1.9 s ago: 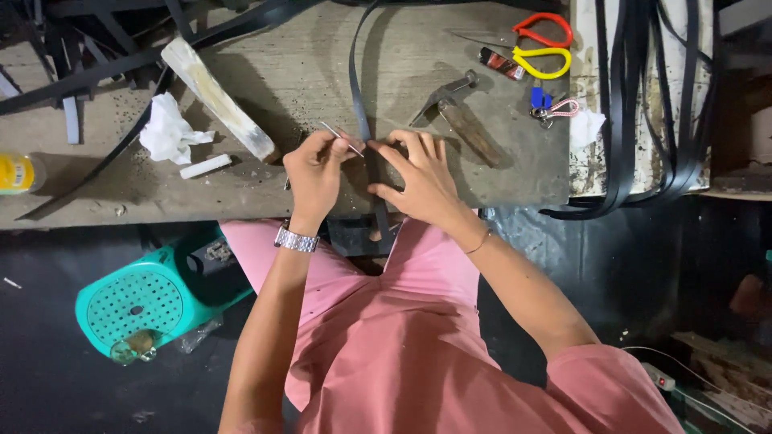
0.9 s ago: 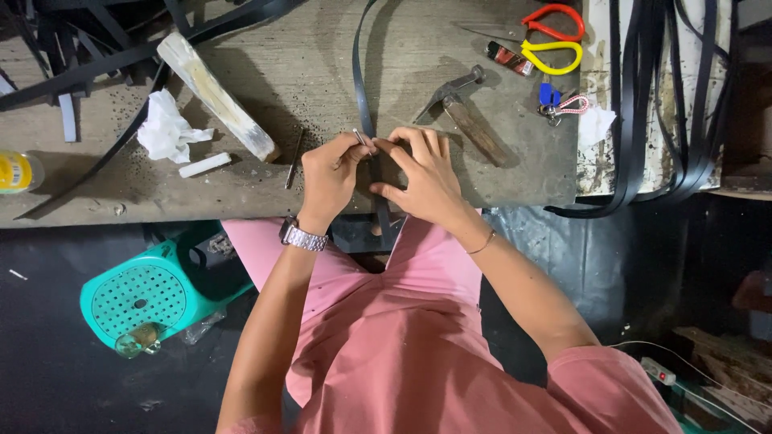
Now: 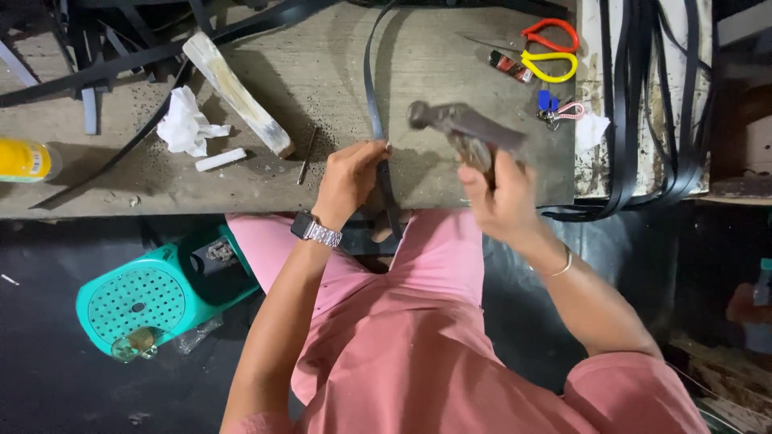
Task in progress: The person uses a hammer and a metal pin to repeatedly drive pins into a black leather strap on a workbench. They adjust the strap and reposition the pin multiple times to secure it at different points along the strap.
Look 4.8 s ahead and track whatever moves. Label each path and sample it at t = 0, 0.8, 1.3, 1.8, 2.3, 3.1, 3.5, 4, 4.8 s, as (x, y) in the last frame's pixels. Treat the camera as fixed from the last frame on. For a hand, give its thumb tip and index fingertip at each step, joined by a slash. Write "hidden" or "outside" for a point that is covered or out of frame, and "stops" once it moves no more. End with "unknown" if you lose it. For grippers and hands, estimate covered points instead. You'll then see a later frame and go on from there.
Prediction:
wooden-handled claw hammer: (473, 147) (472, 120) (472, 125) (472, 125) (472, 125) (477, 126) (465, 160) (477, 115) (481, 113)
silver metal punch pin: (387, 148) (384, 144) (384, 149) (374, 135) (375, 138) (385, 144) (388, 150) (381, 140) (373, 133)
left hand: (381, 149)/(392, 151) (380, 149)/(387, 150) (380, 155)/(384, 154) (373, 134)/(380, 133) (377, 139)/(383, 139) (374, 151)/(386, 151) (375, 151)/(385, 156) (378, 146)/(385, 148) (375, 131)/(381, 135)
right hand: (457, 168)/(467, 170) (464, 130)/(483, 119) (380, 182)/(382, 140) (378, 186)/(385, 136) (381, 187)/(384, 141) (472, 147)/(479, 146) (462, 176)/(468, 171) (474, 125)/(492, 113) (381, 183)/(387, 139)

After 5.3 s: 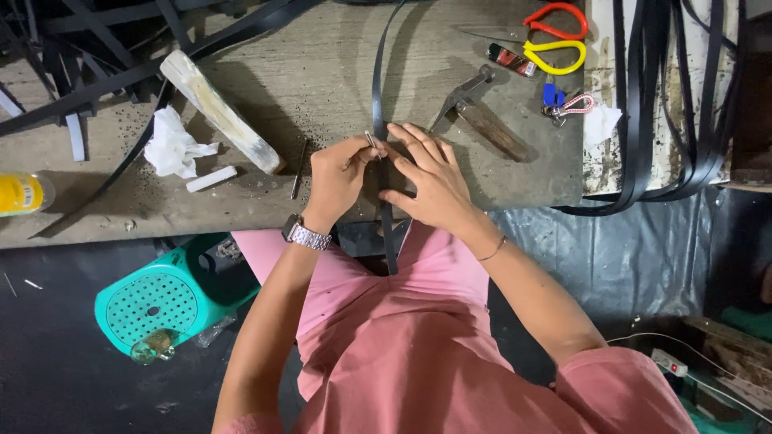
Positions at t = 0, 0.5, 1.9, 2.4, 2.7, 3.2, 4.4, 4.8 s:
wooden-handled claw hammer: (480, 117) (475, 116) (475, 114) (475, 114) (475, 114) (475, 114) (423, 163) (471, 96)
left hand: (376, 145)/(381, 143) (375, 153)/(381, 157) (381, 151)/(384, 155) (364, 139)/(369, 139) (372, 142)/(377, 143) (377, 147)/(381, 148) (383, 155)/(381, 162) (380, 152)/(384, 156)
right hand: (377, 196)/(385, 151) (469, 128)/(496, 110) (412, 158)/(414, 132) (383, 197)/(394, 161) (382, 196)/(391, 158) (382, 198)/(390, 156) (424, 186)/(434, 163) (456, 134)/(475, 101)

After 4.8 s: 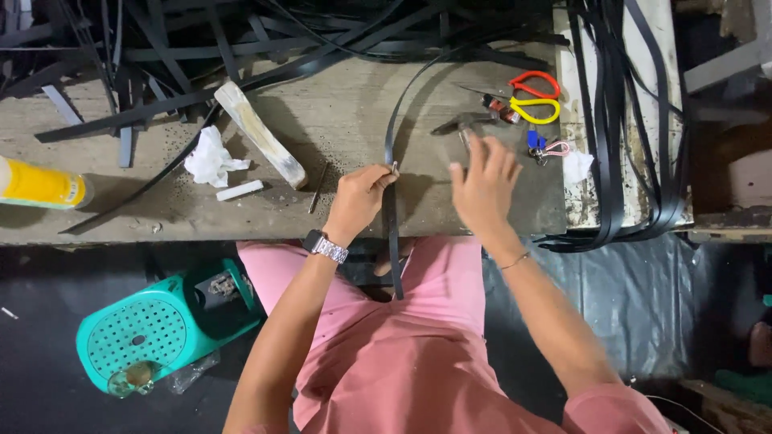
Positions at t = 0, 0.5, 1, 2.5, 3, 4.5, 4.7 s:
wooden-handled claw hammer: (468, 131) (473, 144) (473, 144) (481, 143) (475, 178) (477, 153) (477, 153)
silver metal punch pin: (394, 169) (386, 171) (376, 160) (396, 171) (400, 174) (382, 251) (386, 255)
long black leather strap: (390, 134) (394, 140) (399, 138) (398, 141) (398, 141) (403, 153) (404, 155)
left hand: (391, 174)/(394, 177) (386, 171)/(387, 174) (377, 159)/(381, 161) (388, 176)/(394, 177) (387, 179)/(392, 184) (381, 263)/(383, 264) (386, 265)/(388, 266)
right hand: (455, 164)/(471, 138) (386, 210)/(398, 183) (386, 217)/(394, 165) (479, 156)/(491, 153) (477, 202)/(482, 210) (393, 194)/(409, 163) (403, 160)/(411, 153)

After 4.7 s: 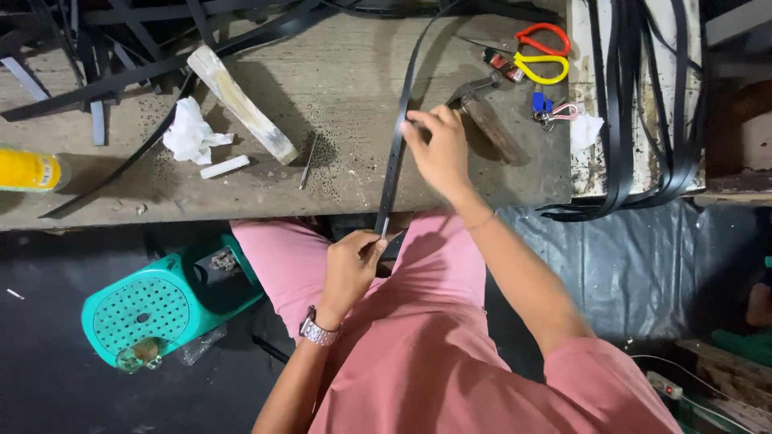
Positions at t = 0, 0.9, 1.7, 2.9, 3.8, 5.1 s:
wooden-handled claw hammer: (482, 117) (482, 117) (482, 117) (479, 113) (433, 158) (470, 111)
silver metal punch pin: (384, 230) (395, 243) (360, 148) (387, 153) (389, 153) (369, 127)
long black leather strap: (399, 123) (391, 129) (379, 127) (382, 122) (382, 122) (384, 116)
left hand: (383, 241)/(386, 242) (398, 253)/(399, 258) (363, 151)/(364, 160) (378, 156)/(384, 159) (379, 158)/(383, 162) (371, 131)/(377, 130)
right hand: (398, 128)/(407, 120) (393, 168)/(391, 138) (378, 207)/(379, 138) (478, 133)/(496, 118) (438, 179)/(441, 161) (379, 185)/(390, 144)

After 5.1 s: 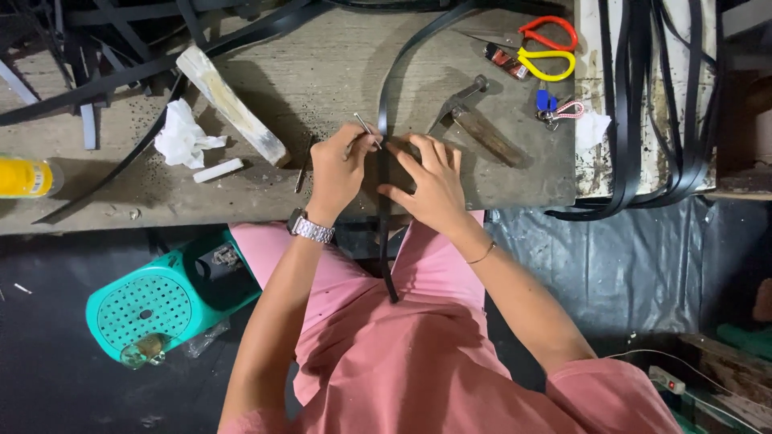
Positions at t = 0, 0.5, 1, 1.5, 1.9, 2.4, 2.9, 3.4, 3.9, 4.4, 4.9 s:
wooden-handled claw hammer: (474, 124) (474, 124) (474, 124) (461, 162) (420, 153) (468, 104) (468, 104) (468, 104) (468, 104) (468, 104) (478, 122)
silver metal punch pin: (367, 130) (373, 132) (380, 140) (386, 143) (385, 143) (387, 139) (359, 109) (373, 113) (374, 113) (383, 126) (389, 128)
left hand: (369, 134)/(375, 133) (375, 138)/(381, 136) (374, 147)/(381, 151) (375, 148)/(380, 154) (372, 147)/(379, 153) (375, 146)/(384, 147) (360, 109)/(368, 109) (375, 118)/(382, 117) (375, 118)/(382, 117) (375, 133)/(385, 132) (376, 134)/(382, 139)
right hand: (378, 189)/(389, 146) (380, 189)/(391, 149) (446, 142)/(467, 117) (451, 187)/(473, 201) (425, 177)/(446, 175) (450, 136)/(467, 111) (375, 169)/(392, 129) (382, 170)/(391, 132) (380, 171)/(393, 135) (440, 127)/(458, 104) (477, 151)/(490, 163)

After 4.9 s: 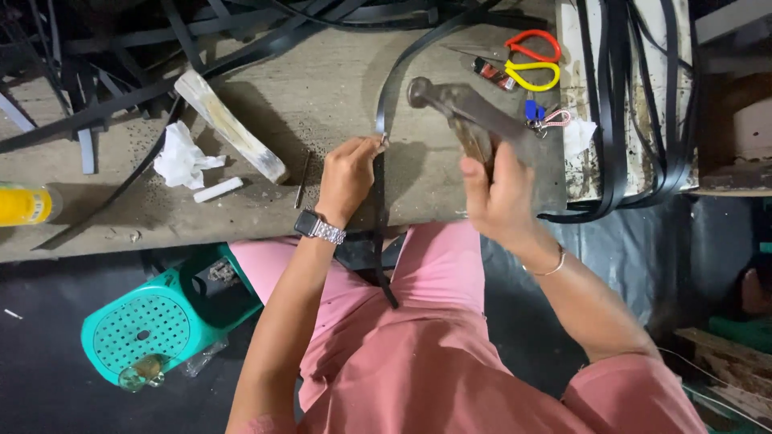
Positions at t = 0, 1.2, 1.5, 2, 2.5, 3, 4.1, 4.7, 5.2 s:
wooden-handled claw hammer: (472, 135) (467, 120) (467, 120) (467, 120) (467, 120) (463, 117) (465, 109) (468, 117) (468, 117)
silver metal punch pin: (384, 141) (379, 137) (363, 116) (370, 113) (374, 118) (382, 125) (382, 120) (336, 106) (331, 148)
long black leather strap: (380, 121) (380, 117) (380, 111) (382, 106) (381, 108) (383, 105) (383, 105) (379, 114) (377, 124)
left hand: (371, 148)/(377, 152) (374, 143)/(380, 142) (366, 120)/(374, 121) (371, 114)/(378, 114) (373, 122)/(379, 119) (372, 131)/(382, 127) (374, 129)/(382, 126) (338, 110)/(346, 113) (359, 185)/(354, 189)
right hand: (472, 163)/(484, 173) (390, 168)/(391, 136) (387, 167)/(386, 132) (384, 166)/(388, 131) (387, 169)/(388, 132) (465, 132)/(484, 124) (466, 124)/(474, 99) (374, 173)/(387, 142) (380, 150)/(386, 138)

